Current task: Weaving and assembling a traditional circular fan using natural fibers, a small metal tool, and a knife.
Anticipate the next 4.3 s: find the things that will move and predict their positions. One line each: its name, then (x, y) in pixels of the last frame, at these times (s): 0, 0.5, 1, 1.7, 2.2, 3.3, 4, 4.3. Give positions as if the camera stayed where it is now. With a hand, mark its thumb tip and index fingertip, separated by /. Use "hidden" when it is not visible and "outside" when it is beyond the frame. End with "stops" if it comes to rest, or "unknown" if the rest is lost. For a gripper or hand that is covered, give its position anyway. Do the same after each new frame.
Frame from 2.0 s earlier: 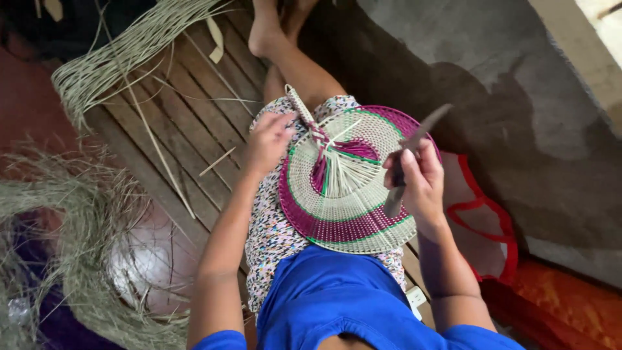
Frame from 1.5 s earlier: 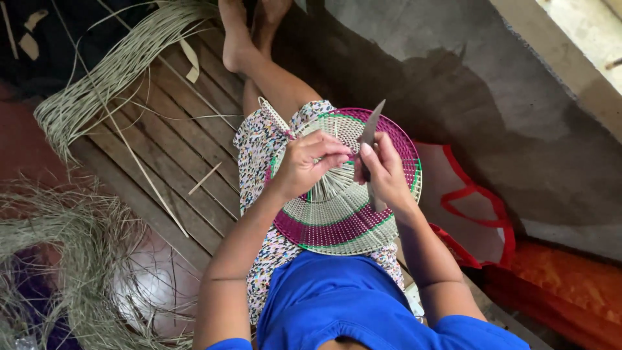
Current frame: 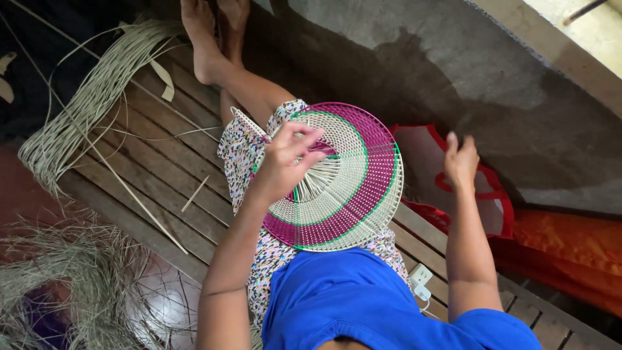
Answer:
curved knife: (448, 168) (344, 121) (336, 117) (492, 186) (337, 160) (171, 182) stops
thin stick-like weaving tool: (195, 193) (195, 193) (195, 193) (195, 193) (195, 193) (198, 180) (347, 195) (333, 194)
short pale fiber strand: (308, 134) (329, 143) (332, 142) (313, 139) (304, 132) stops
left hand: (321, 151)/(324, 132) (325, 138)/(327, 139) (330, 141)/(332, 142) (324, 138)/(324, 134) (319, 188)/(323, 173) (201, 184)/(199, 187) (316, 178)/(313, 168) (312, 179)/(314, 185)
right hand: (448, 135)/(460, 140) (341, 133)/(341, 137) (335, 130)/(340, 144) (438, 124)/(464, 125) (348, 149)/(347, 126) (286, 214)/(283, 204) (338, 173)/(347, 157) (332, 193)/(322, 191)

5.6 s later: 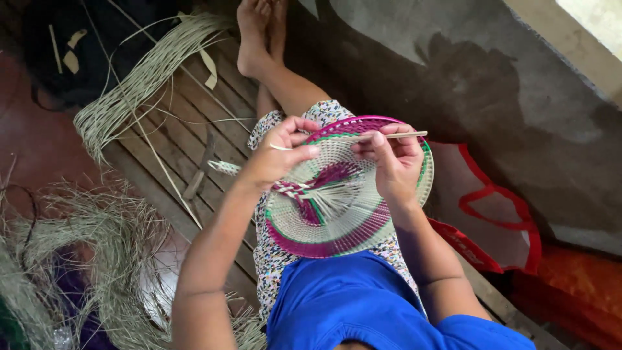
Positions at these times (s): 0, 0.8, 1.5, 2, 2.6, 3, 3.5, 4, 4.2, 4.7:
thin stick-like weaving tool: (394, 136) (399, 139) (392, 136) (386, 128) (366, 118) (367, 117) (368, 118) (371, 118) (371, 119) (394, 118)
short pale fiber strand: (281, 148) (296, 142) (319, 152) (307, 129) (322, 124) (322, 137) (317, 132) (315, 131) stops
left hand: (322, 151)/(318, 125) (332, 139)/(337, 116) (334, 153)/(343, 112) (331, 139)/(339, 108) (320, 129)/(323, 126) (327, 144)/(328, 137) (319, 136)/(317, 137) (315, 134)/(311, 137) (316, 133)/(312, 137) (315, 129)/(313, 133)
right hand: (377, 136)/(384, 131) (388, 137)/(396, 133) (378, 135)/(388, 130) (383, 123)/(378, 125) (366, 112)/(363, 116) (367, 114)/(364, 117) (367, 115)/(363, 117) (370, 116)/(365, 117) (370, 116)/(366, 118) (390, 115)/(386, 117)

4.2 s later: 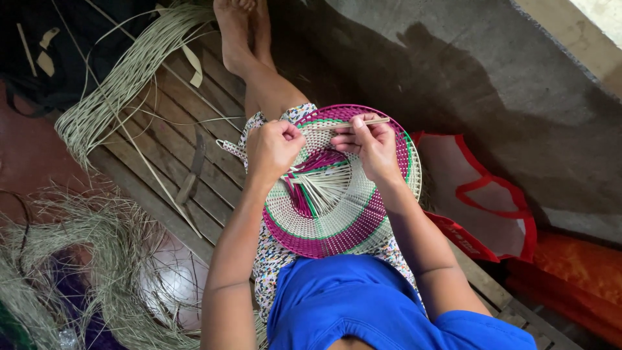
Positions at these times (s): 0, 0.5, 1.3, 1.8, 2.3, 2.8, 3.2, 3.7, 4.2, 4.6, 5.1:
thin stick-like weaving tool: (358, 123) (380, 125) (380, 124) (376, 134) (341, 128) (420, 118) (407, 129) (392, 144) (393, 138) stops
short pale fiber strand: (302, 134) (302, 130) (315, 127) (314, 134) (314, 141) (367, 125) (338, 126) (304, 126) (313, 136) stops
left hand: (301, 138)/(298, 142) (301, 134)/(299, 138) (311, 132)/(307, 134) (313, 133)/(306, 131) (306, 128)/(312, 123) (301, 127)/(306, 122) (344, 136)/(314, 120) (324, 131)/(318, 124) (322, 133)/(314, 134) (325, 136)/(317, 136) (326, 136)/(319, 136)
right hand: (357, 118)/(353, 120) (377, 119)/(372, 120) (378, 120)/(374, 121) (371, 126)/(364, 122) (324, 139)/(334, 134) (398, 122)/(406, 127) (366, 186)/(350, 192) (384, 136)/(390, 134) (384, 129)/(392, 129) stops

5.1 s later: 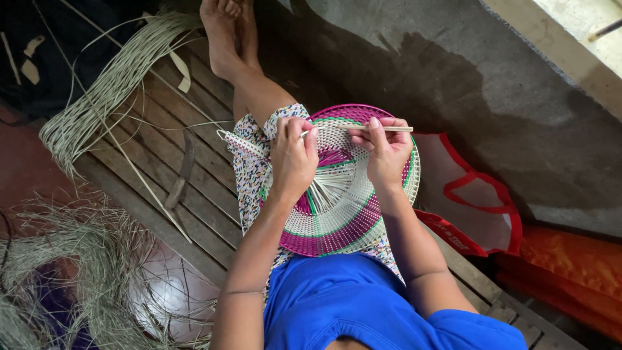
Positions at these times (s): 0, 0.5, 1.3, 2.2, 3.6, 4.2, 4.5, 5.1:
round woven magenta and cream fan: (340, 180) (338, 179) (336, 182) (331, 180) (332, 179) (333, 179) (331, 180) (326, 184)
thin stick-like weaving tool: (379, 128) (373, 126) (363, 125) (355, 124) (371, 126) (346, 127) (334, 127) (397, 122)
short pale fiber strand: (306, 131) (311, 128) hidden (310, 135) hidden hidden (297, 133) (350, 127)
left hand: (316, 131)/(309, 131) (321, 130)/(310, 128) (331, 152)/(329, 145) (313, 139)/(311, 137) (301, 129)/(299, 131) (306, 128)/(300, 127) (291, 114)/(293, 115) (278, 132)/(285, 122)
right hand: (374, 120)/(381, 119) (369, 116)/(376, 116) (356, 117)/(363, 116) (350, 115)/(356, 114) (364, 116)/(371, 116) (351, 126)/(347, 120) (316, 138)/(327, 129) (381, 121)/(387, 124)

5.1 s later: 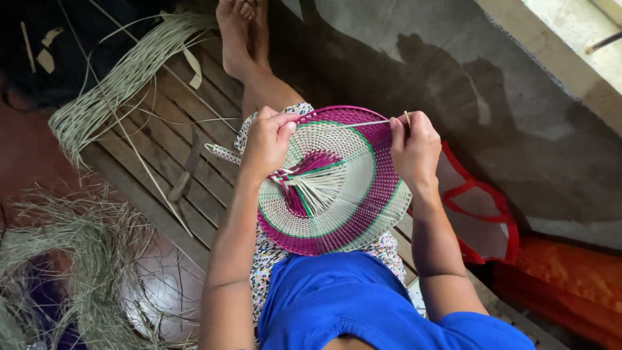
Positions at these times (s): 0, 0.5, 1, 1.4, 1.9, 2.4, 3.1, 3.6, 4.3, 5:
round woven magenta and cream fan: (335, 181) (269, 185) (289, 187) (295, 186) (312, 177) (308, 179) (308, 179) (308, 179) (315, 180) (331, 156)
curved knife: (190, 167) (190, 167) (190, 167) (190, 167) (190, 167) (190, 167) (191, 169) (166, 147) (352, 113) (300, 171)
thin stick-like weaving tool: (408, 122) (373, 130) (360, 130) (350, 129) (424, 112) (266, 160) (211, 200) stops
short pale fiber strand: (363, 123) (329, 161) (346, 120) (329, 106) hidden hidden hidden hidden hidden (261, 161)
left hand: (293, 125)/(300, 117) (309, 126)/(317, 126) (283, 112)/(288, 109) (268, 115)/(273, 111) (253, 136)/(256, 130) (272, 163)/(277, 155) (200, 195)/(196, 195) (188, 178)/(173, 177) (268, 210)/(259, 193) (260, 166)/(259, 161)
right hand: (394, 120)/(399, 123) (357, 132)/(359, 135) (312, 138)/(311, 127) (304, 131)/(300, 128) (378, 84)/(387, 78) (268, 133)/(253, 138) (276, 155)/(277, 149) (280, 147)/(282, 142) (342, 113)/(344, 109) (306, 184)/(303, 170)

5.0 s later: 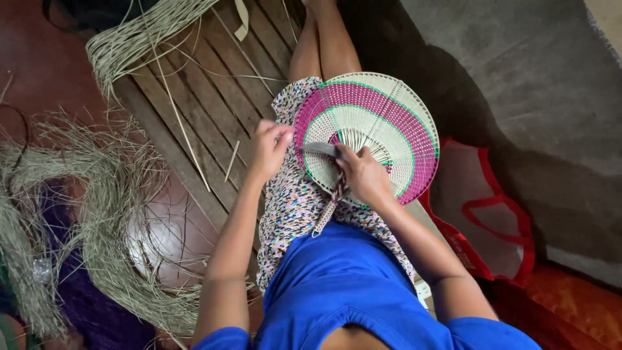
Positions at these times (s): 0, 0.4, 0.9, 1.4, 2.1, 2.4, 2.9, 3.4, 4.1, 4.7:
round woven magenta and cream fan: (366, 141) (368, 140) (366, 137) (366, 136) (370, 135) (370, 133) (373, 132) (374, 130) (210, 37) (217, 60)
curved knife: (332, 150) (330, 151) (328, 151) (330, 150) (357, 133) (348, 138) (518, 140) (509, 186) (457, 121) (398, 138)
short pale fiber strand: (294, 131) (310, 111) (291, 117) (295, 146) (275, 144) (334, 161) (530, 120) hidden hidden hidden
left hand: (293, 136)/(293, 130) (313, 129)/(307, 126) (304, 139)/(298, 139) (307, 151)/(304, 153) (297, 152)/(296, 153) (335, 163)/(337, 162) (336, 196)/(324, 190) (336, 200)/(324, 189) (230, 145)/(237, 144) (242, 157)/(249, 152)
right hand: (337, 164)/(337, 149) (334, 161)/(334, 149) (334, 162)/(332, 149) (333, 160)/(333, 147) (357, 146)/(357, 129) (336, 157)/(342, 144) (508, 144)/(506, 143) (501, 190)/(506, 189) (451, 117)/(445, 119) (390, 131)/(389, 135)

